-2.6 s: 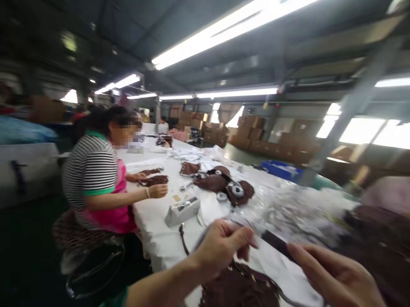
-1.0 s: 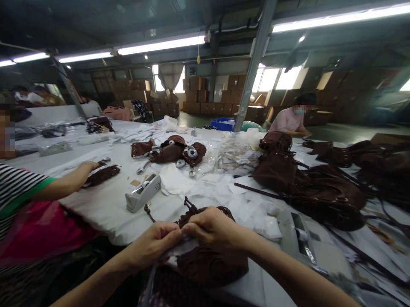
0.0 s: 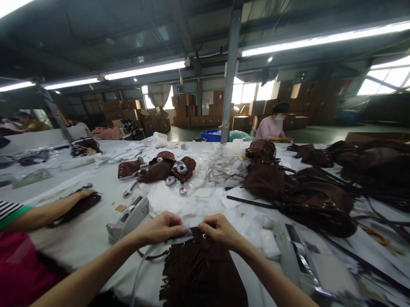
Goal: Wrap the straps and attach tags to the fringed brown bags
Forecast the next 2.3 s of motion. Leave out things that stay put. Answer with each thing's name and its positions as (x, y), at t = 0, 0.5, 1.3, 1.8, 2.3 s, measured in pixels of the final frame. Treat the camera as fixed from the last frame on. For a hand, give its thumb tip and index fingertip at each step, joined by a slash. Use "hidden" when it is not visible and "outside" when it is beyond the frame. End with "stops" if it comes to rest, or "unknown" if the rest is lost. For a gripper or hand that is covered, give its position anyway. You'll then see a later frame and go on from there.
clear plastic strap sleeve: (146, 253) (147, 245) (167, 247) (164, 248) (158, 254)
left hand: (187, 230)/(178, 236) (185, 223)/(178, 226) (202, 224)/(194, 225) (202, 230)/(197, 231) (199, 232)/(196, 230)
right hand: (198, 226)/(206, 237) (213, 224)/(220, 237) (217, 239)/(214, 228) (216, 243)/(214, 227) (214, 238)/(208, 231)

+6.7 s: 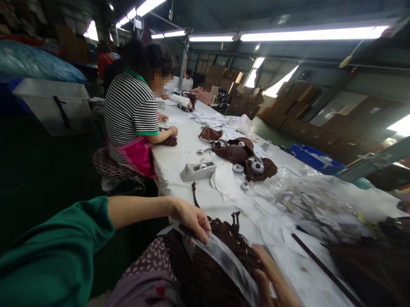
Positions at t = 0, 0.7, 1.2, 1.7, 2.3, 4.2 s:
fringed brown bag with strap: (221, 264) (223, 263) (221, 267) (226, 282) (218, 281) (234, 259)
clear plastic strap sleeve: (221, 256) (204, 256) (213, 259) (240, 269) (235, 273) hidden
left hand: (206, 246)/(203, 244) (197, 252)/(191, 251) (214, 256)/(205, 256) (225, 242)/(218, 245) (235, 271)/(217, 265) unknown

